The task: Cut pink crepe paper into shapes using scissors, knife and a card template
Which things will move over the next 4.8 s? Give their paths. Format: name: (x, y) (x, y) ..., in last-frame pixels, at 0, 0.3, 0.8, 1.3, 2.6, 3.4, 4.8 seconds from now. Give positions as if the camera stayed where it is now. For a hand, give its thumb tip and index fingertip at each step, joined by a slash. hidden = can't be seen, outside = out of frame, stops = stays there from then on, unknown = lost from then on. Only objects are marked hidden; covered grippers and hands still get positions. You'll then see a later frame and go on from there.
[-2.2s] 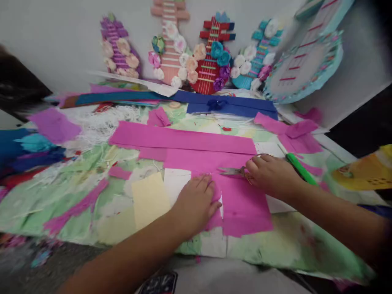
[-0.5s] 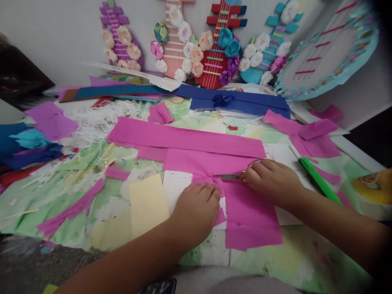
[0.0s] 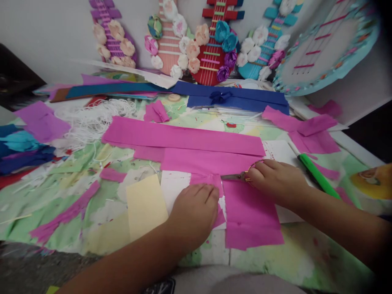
gold-handled scissors: (241, 176) (241, 174) (232, 172) (243, 175) (225, 174) (220, 173) hidden
small pink crepe paper piece: (214, 199) (216, 200) (217, 199) (217, 199) (220, 196) (221, 196) (144, 179)
left hand: (213, 202)/(218, 190) (213, 202)/(218, 190) (213, 202)/(218, 190) (212, 200)/(217, 189) (214, 207)/(219, 194) (214, 209)/(220, 195) (115, 177)/(135, 177)
right hand: (250, 174)/(254, 177) (248, 170)/(254, 171) (238, 168)/(243, 169) (248, 174)/(254, 174) (233, 172)/(237, 175) (228, 169)/(230, 172) unknown

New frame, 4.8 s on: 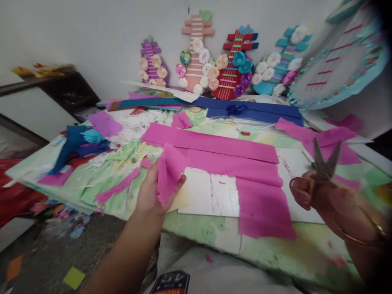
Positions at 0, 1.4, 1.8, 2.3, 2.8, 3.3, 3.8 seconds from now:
gold-handled scissors: hidden (333, 117) (271, 164) (258, 173) (261, 177) (264, 177) (257, 176)
large pink crepe paper sheet: (225, 161) (225, 161) (225, 157) (224, 153) (229, 154) stops
small pink crepe paper piece: (170, 171) (325, 142) stops
left hand: (161, 158)/(172, 161) (216, 182)/(212, 172) (216, 173)/(216, 176) (225, 165)/(224, 166) (231, 169)/(230, 168) (232, 174)/(232, 175) (232, 170)/(232, 173)

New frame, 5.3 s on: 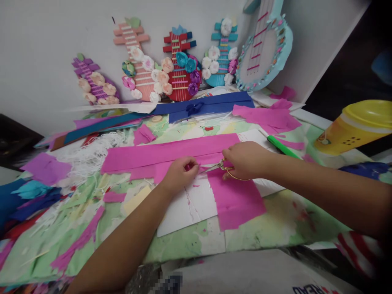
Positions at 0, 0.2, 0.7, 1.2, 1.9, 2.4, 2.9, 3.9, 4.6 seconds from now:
gold-handled scissors: (220, 165) (215, 167) (215, 167) (219, 165) (219, 165) (224, 164) (217, 166) (203, 167) (195, 170)
left hand: (197, 167)/(198, 168) (197, 167)/(198, 169) (196, 167)/(197, 169) (185, 159)/(184, 155) (183, 171)/(188, 163) (193, 176)/(191, 178) (188, 171)/(187, 176) (187, 173)/(187, 177) (184, 172)/(186, 176)
right hand: (226, 175)/(230, 162) (219, 179)/(224, 163) (220, 174)/(225, 165) (226, 171)/(227, 162) (225, 168)/(228, 161) (230, 172)/(232, 160) (224, 174)/(227, 164) (210, 173)/(213, 165) (200, 175)/(206, 167)

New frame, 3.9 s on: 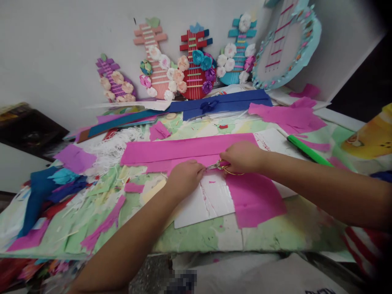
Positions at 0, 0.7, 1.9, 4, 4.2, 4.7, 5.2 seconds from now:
gold-handled scissors: (218, 165) (211, 167) (204, 169) hidden outside (269, 230) (229, 138)
large pink crepe paper sheet: (209, 157) (209, 156) (206, 155) (210, 160) (210, 160) (210, 160) (203, 150)
left hand: (204, 169)/(203, 173) (201, 168)/(202, 172) (194, 161)/(191, 168) (253, 115)/(252, 104) (225, 130)/(221, 111) (192, 183)/(183, 163) (179, 135)/(169, 127)
right hand: (226, 170)/(228, 163) (217, 173)/(222, 165) (209, 179)/(215, 167) unknown

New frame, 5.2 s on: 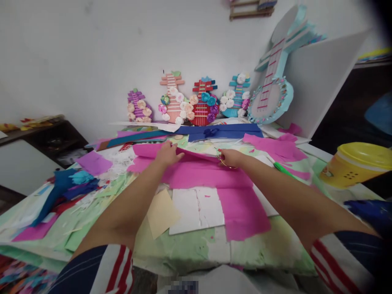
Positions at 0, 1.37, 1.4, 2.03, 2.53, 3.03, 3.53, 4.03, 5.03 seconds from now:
gold-handled scissors: (222, 158) (240, 155) (244, 160) (254, 171) stops
green utility knife: (284, 170) hidden hidden (282, 171) (318, 149) (260, 154) (297, 165) (277, 165) (230, 160)
left hand: (183, 153)/(176, 145) (190, 154)/(184, 157) (190, 153)/(185, 155) (250, 226)/(247, 214) (244, 217)/(241, 214) (244, 221)/(236, 217) (237, 212)/(235, 209) (237, 213)/(233, 218) (248, 236)/(240, 206)
right hand: (220, 165)/(222, 160) (239, 162)/(244, 159) (242, 165)/(248, 162) (285, 178)/(289, 177) (314, 143)/(302, 148) (258, 148)/(264, 152) (301, 146)/(296, 155) (288, 148)/(266, 158) (223, 158)/(218, 161)

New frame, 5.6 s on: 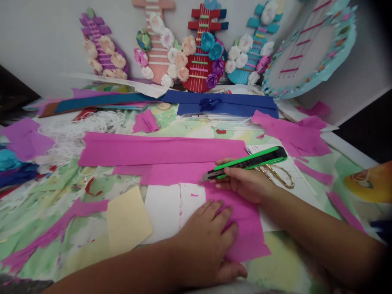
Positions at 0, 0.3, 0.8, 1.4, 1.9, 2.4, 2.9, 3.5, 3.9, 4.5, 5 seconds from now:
green utility knife: (246, 163) (252, 166) (260, 172) (259, 170) (258, 168) (260, 171) (259, 173) (263, 169) stops
left hand: (246, 276)/(238, 225) (250, 277)/(243, 220) (253, 286)/(232, 213) (247, 266)/(231, 214) (250, 265)/(230, 206) (248, 261)/(229, 205) (247, 259)/(228, 206) unknown
right hand: (224, 171)/(218, 164) (220, 181)/(216, 168) (220, 187)/(215, 181) (219, 184)/(215, 179) (219, 184)/(215, 180) (219, 185)/(214, 182) (219, 186)/(214, 184) (222, 184)/(218, 180) (221, 186)/(217, 183) (223, 184)/(219, 182) (225, 184)/(220, 181)

